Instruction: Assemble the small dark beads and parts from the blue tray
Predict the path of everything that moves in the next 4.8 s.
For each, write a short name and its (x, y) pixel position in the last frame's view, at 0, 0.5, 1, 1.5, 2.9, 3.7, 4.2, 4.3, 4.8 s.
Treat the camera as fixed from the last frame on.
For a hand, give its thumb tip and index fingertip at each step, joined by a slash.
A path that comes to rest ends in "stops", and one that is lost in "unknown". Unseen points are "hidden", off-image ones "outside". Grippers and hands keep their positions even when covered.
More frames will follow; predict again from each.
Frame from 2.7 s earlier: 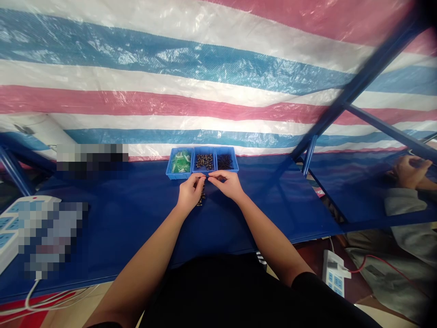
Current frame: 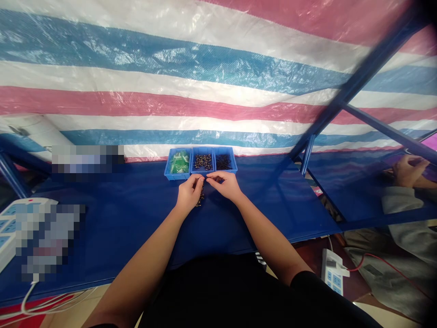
small black plastic part: hidden hidden hidden hidden (207, 186) (206, 176) stops
left hand: (203, 180)/(204, 180) (203, 180)/(204, 180) (203, 180)/(204, 180) (192, 176)/(194, 177) (196, 178)/(199, 178) (202, 180)/(203, 177) (206, 181)/(206, 179) stops
right hand: (209, 180)/(207, 176) (209, 180)/(207, 175) (235, 163)/(235, 159) (208, 189)/(204, 184) (209, 188)/(209, 187) (208, 181)/(206, 179) (209, 178)/(207, 177) stops

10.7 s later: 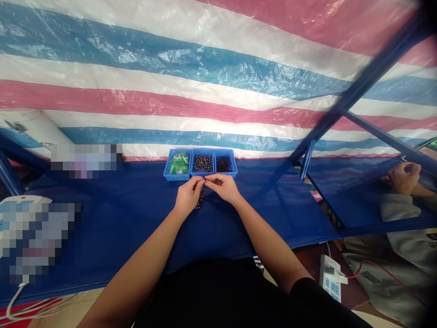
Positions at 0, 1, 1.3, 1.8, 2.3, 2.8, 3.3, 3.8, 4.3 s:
right hand: (206, 184)/(205, 179) (208, 182)/(206, 178) (208, 182)/(207, 178) (207, 182)/(206, 178) (215, 172)/(214, 166) (213, 185)/(212, 183) (210, 181)/(209, 180) (210, 182)/(209, 184) (210, 183)/(208, 179)

